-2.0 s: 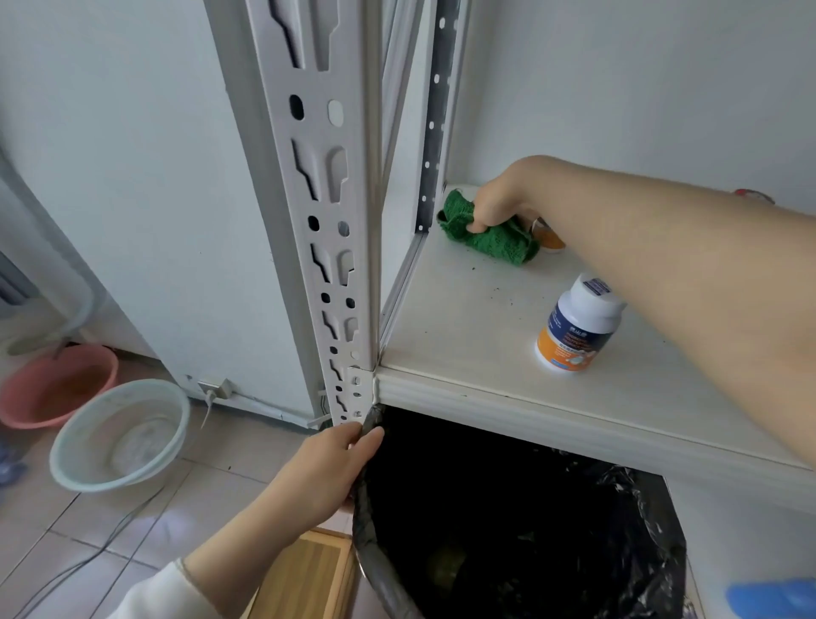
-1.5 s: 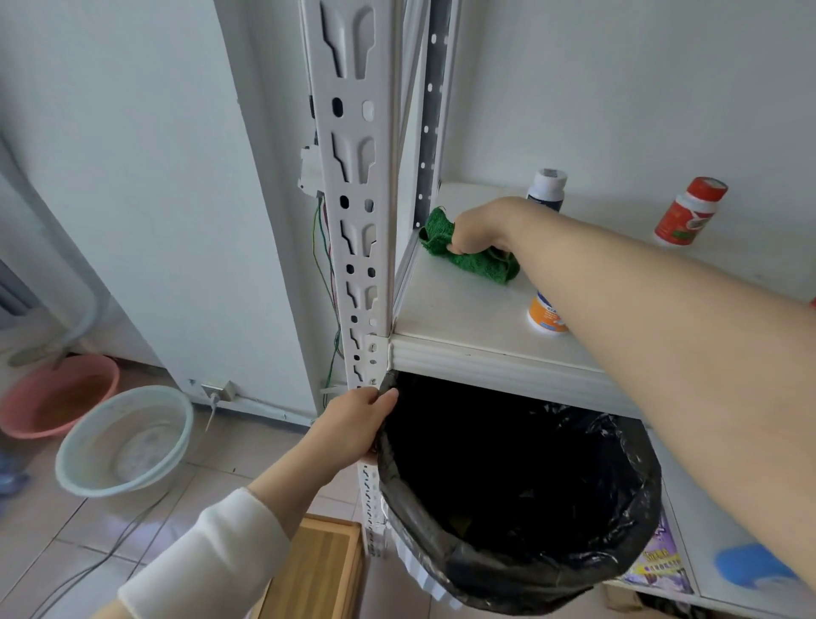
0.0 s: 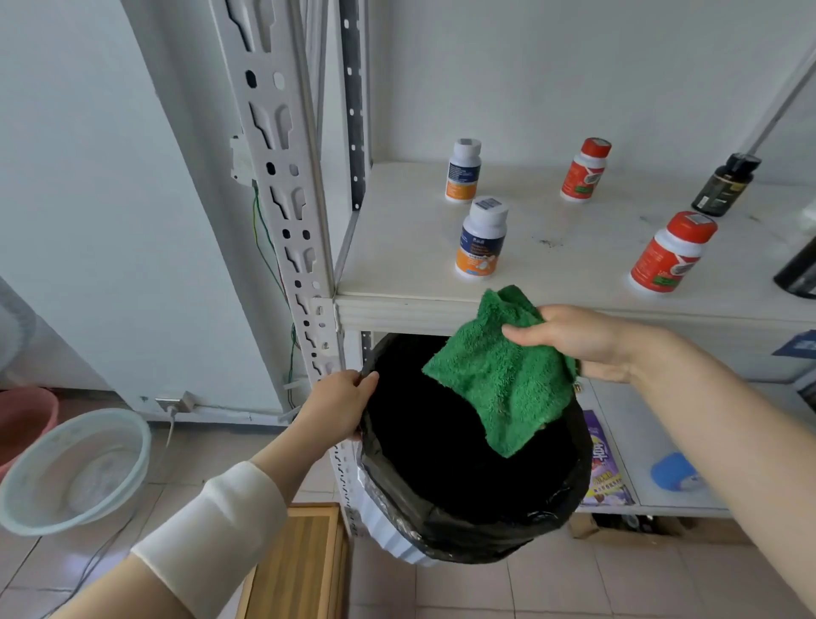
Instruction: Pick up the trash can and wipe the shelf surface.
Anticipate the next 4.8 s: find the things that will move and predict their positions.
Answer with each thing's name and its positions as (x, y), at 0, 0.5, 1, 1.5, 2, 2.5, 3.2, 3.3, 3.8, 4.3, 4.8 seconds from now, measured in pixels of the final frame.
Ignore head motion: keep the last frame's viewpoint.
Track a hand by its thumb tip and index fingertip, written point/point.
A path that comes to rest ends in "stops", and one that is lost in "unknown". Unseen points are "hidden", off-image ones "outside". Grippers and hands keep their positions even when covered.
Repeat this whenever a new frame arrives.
green cleaning cloth: (502, 370) (616, 226) (546, 218) (541, 261) (589, 371) (605, 207) (534, 158) (515, 178) (517, 226) (499, 218) (525, 243)
trash can with black liner: (469, 453) (542, 435) (547, 412) (551, 419) (549, 425) (552, 426) (541, 391) (541, 387) (545, 407) (552, 419) (550, 422)
left hand: (375, 367)/(366, 399) (432, 349)/(439, 376) (436, 345)/(437, 366) (443, 343)/(446, 368) (451, 344)/(455, 364) (444, 342)/(449, 369) (428, 342)/(419, 366) (428, 344)/(416, 367) (435, 340)/(439, 358) (440, 344)/(445, 365) (443, 346)/(446, 368)
right hand: (493, 332)/(482, 340) (609, 191)/(597, 206) (550, 212)/(551, 214) (552, 266)/(530, 246) (580, 336)/(573, 348) (607, 164)/(600, 177) (543, 150)/(533, 152) (517, 173)/(511, 182) (522, 226)/(512, 226) (493, 218)/(483, 224) (529, 234)/(514, 240)

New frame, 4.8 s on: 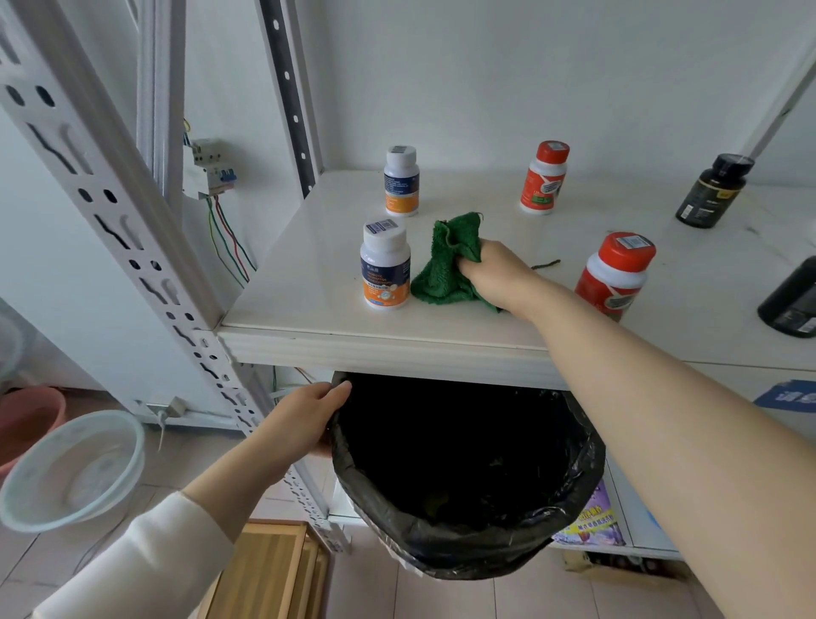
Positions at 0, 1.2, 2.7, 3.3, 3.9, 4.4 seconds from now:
green cleaning cloth: (451, 264) (714, 382) (625, 228) (588, 206) (642, 216) (640, 237)
trash can with black liner: (467, 475) (601, 536) (664, 471) (665, 462) (665, 483) (651, 498)
left hand: (349, 381)/(357, 406) (476, 409)/(476, 434) (521, 395)/(532, 406) (520, 395)/(527, 410) (525, 393)/(536, 403) (516, 400)/(519, 420)
right hand: (452, 254)/(442, 260) (731, 326)/(702, 320) (618, 226)/(611, 226) (590, 204)/(578, 207) (655, 186)/(642, 190) (641, 236)/(629, 240)

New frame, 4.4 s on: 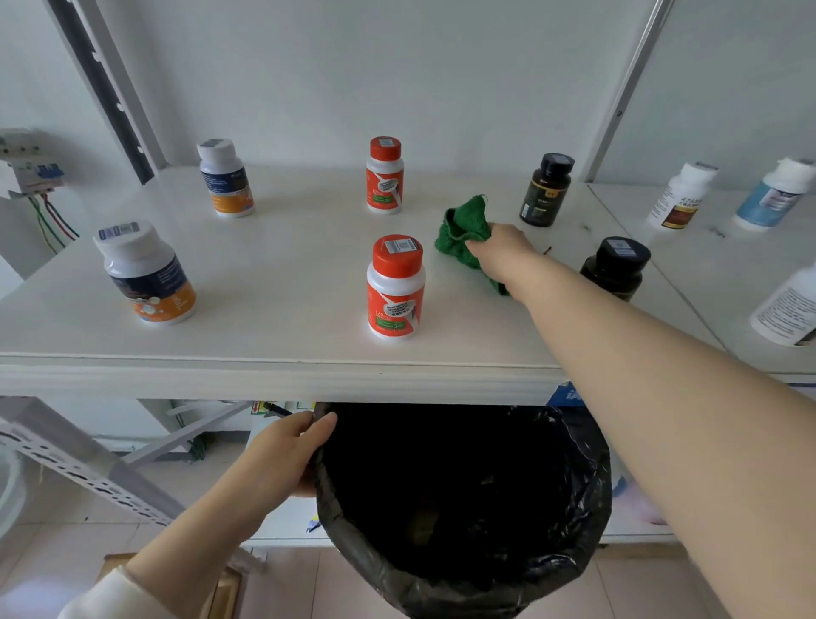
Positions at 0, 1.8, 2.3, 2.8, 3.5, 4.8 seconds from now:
green cleaning cloth: (469, 237) (713, 233) (644, 172) (584, 198) (631, 276) (775, 476)
trash can with black liner: (462, 508) (664, 501) (673, 495) (653, 464) (665, 500) (712, 530)
left hand: (333, 415)/(340, 435) (523, 417)/(536, 435) (522, 411)/(535, 423) (510, 415)/(530, 424) (524, 409)/(539, 420) (585, 435)/(578, 449)
right hand: (466, 236)/(463, 240) (741, 185)/(713, 193) (672, 142)/(653, 139) (599, 207)/(585, 208) (642, 280)/(617, 272) (758, 423)/(778, 443)

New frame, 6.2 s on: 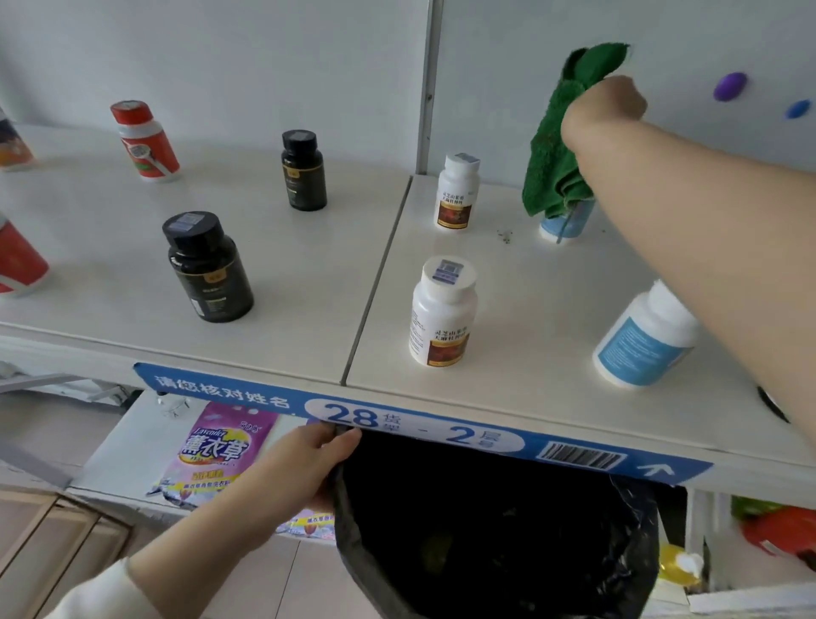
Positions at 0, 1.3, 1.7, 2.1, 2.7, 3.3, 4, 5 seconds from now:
green cleaning cloth: (564, 138) (500, 309) (508, 352) (556, 548) outside outside (627, 218) (701, 303)
trash can with black liner: (495, 536) (485, 554) (493, 559) (518, 592) outside (728, 614) (704, 538) (763, 593)
left hand: (356, 431)/(372, 439) (360, 426)/(373, 439) (368, 436)/(377, 447) (401, 465)/(411, 480) (571, 512)/(580, 533) (572, 491)/(570, 501) (553, 463)/(542, 485) (590, 487)/(600, 501)
right hand: (600, 103)/(591, 96) (517, 303)/(500, 289) (547, 362)/(506, 322) (574, 491)/(522, 453) outside/(771, 547) outside (615, 209)/(619, 204) (761, 332)/(677, 313)

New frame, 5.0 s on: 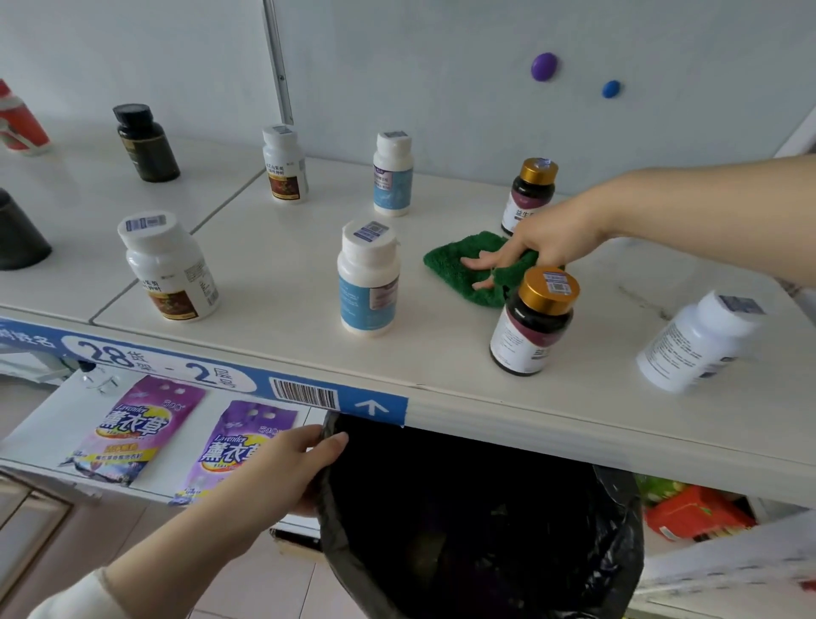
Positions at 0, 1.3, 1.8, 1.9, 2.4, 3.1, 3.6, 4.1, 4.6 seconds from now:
green cleaning cloth: (479, 265) (764, 329) (762, 185) (731, 198) (696, 252) outside (700, 293) outside outside
trash can with black liner: (479, 530) (701, 590) (704, 540) (706, 541) (716, 546) (712, 591) (714, 589) (706, 595) (702, 590)
left hand: (345, 432)/(356, 446) (541, 477)/(550, 497) (553, 466)/(556, 468) unknown
right hand: (524, 292)/(465, 277) (781, 340)/(744, 339) (769, 165)/(765, 161) (739, 180)/(728, 180) (687, 255)/(672, 243) outside/(782, 352) (697, 289)/(674, 279) outside outside

